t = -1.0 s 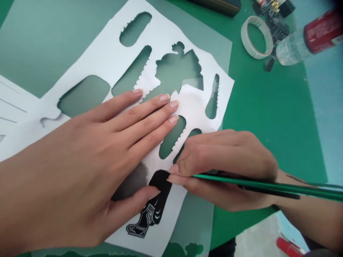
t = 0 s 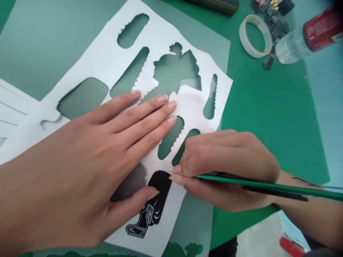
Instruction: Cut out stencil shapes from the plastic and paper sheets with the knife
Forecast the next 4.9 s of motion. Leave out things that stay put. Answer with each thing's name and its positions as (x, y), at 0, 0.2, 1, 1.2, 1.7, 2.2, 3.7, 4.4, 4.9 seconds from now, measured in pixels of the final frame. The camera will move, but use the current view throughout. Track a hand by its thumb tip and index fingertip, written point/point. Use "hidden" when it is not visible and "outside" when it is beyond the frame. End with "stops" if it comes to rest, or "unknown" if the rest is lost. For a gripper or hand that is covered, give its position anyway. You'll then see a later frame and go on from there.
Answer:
green craft knife: (265, 187) (269, 184) (272, 182) (274, 182) (266, 185) (261, 176) (265, 155) (245, 155) (254, 153)
left hand: (160, 193)/(186, 120) (159, 195)/(188, 121) (160, 194)/(188, 121) (159, 195)/(187, 121) (160, 194)/(186, 120) (163, 193)/(184, 122) (162, 193)/(186, 123) (135, 177)/(146, 174) (144, 178)/(163, 174)
right hand: (170, 175)/(190, 187) (167, 176)/(189, 186) (169, 175)/(192, 187) (169, 176)/(191, 186) (162, 182)/(178, 183) (161, 180)/(170, 182) (160, 177)/(172, 177) (161, 195)/(176, 190) (165, 181)/(197, 188)

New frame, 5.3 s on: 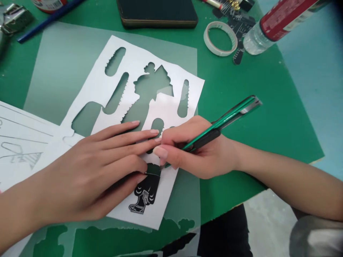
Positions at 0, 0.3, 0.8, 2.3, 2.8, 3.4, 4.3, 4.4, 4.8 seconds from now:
green craft knife: (214, 129) (218, 137) (192, 184) (192, 188) (193, 188) (193, 184) (193, 177) (193, 176) (190, 175)
left hand: (137, 169)/(145, 173) (135, 168)/(147, 174) (125, 157)/(137, 163) (121, 177)/(155, 124) (122, 177)/(156, 126) (119, 171)/(154, 127) (108, 168)/(133, 158) (108, 169)/(127, 170) (115, 168)/(130, 179)
right hand: (151, 154)/(170, 167) (152, 156)/(162, 168) (136, 173)/(158, 169) (143, 175)/(156, 171) (142, 176)/(158, 171) (142, 174)/(160, 169) (141, 176)/(161, 168) stops

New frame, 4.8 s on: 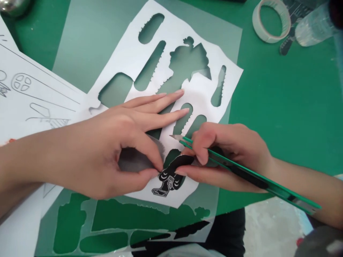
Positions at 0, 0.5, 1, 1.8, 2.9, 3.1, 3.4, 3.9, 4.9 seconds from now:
green craft knife: (245, 173) (247, 173) (245, 172) (245, 176) (244, 176) (244, 176) (244, 175) (244, 176) (216, 163)
left hand: (150, 156)/(160, 169) (157, 165)/(161, 177) (155, 163)/(160, 171) (155, 165)/(157, 177) (154, 165)/(155, 177) (155, 167)/(155, 177) (157, 162)/(154, 177) (155, 159)/(151, 176) unknown
right hand: (176, 168)/(205, 163) (175, 170)/(208, 164) (175, 176)/(210, 165) (175, 175)/(211, 169) (174, 173)/(207, 167) (173, 173)/(207, 166) (174, 172)/(208, 168) (173, 172)/(206, 167) (174, 162)/(189, 163)

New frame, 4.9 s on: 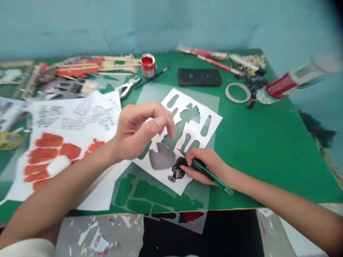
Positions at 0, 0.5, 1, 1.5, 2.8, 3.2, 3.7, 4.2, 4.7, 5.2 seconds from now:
green craft knife: (209, 173) (198, 156) (189, 143) (191, 151) (204, 153) (302, 210) (235, 182) (216, 157) (217, 166) (216, 173)
left hand: (167, 116)/(155, 137) (39, 149)/(26, 141) (162, 109)/(156, 98) (165, 91)/(158, 89) (174, 157)/(174, 145) (178, 175)/(184, 157) (180, 178)/(192, 154) (181, 175)/(190, 145) (178, 172)/(179, 161) (182, 170)/(183, 166)

